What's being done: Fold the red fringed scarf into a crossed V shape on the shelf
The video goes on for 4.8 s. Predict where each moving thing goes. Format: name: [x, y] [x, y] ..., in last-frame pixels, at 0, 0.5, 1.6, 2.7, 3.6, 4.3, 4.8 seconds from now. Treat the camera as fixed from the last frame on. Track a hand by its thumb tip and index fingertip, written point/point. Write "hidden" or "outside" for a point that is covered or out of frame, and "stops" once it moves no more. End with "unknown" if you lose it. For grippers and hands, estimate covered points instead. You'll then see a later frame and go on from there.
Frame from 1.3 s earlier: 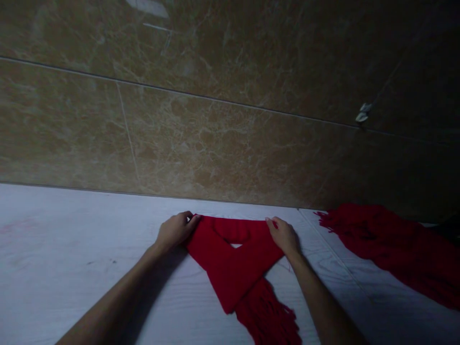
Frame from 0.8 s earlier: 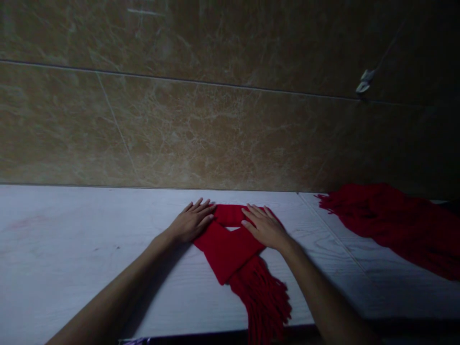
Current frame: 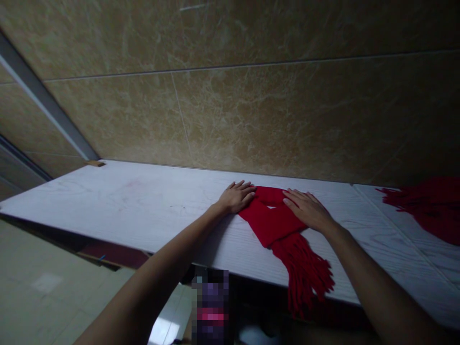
right hand: [285, 200]/[281, 192] [285, 199]/[281, 192] [287, 197]/[285, 190] [293, 195]/[290, 189] [296, 193]/[292, 190] [288, 197]/[284, 190] [287, 197]/[284, 191]

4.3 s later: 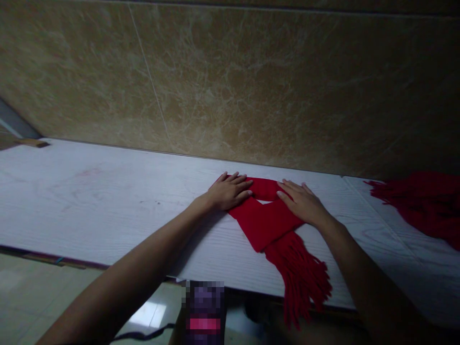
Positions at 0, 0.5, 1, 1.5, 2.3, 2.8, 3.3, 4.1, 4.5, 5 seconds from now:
left hand: [251, 192]/[253, 182] [251, 191]/[253, 183] [251, 191]/[252, 183] [251, 190]/[252, 182] [244, 180]/[245, 173] [231, 170]/[221, 177] [230, 169]/[221, 179] [249, 189]/[250, 178] [251, 190]/[250, 178] [251, 175]/[249, 166]
right hand: [280, 191]/[276, 182] [280, 191]/[275, 184] [279, 190]/[275, 183] [280, 190]/[276, 182] [293, 182]/[288, 176] [304, 179]/[299, 186] [302, 179]/[301, 191] [281, 190]/[281, 180] [279, 190]/[276, 181] [278, 177]/[275, 171]

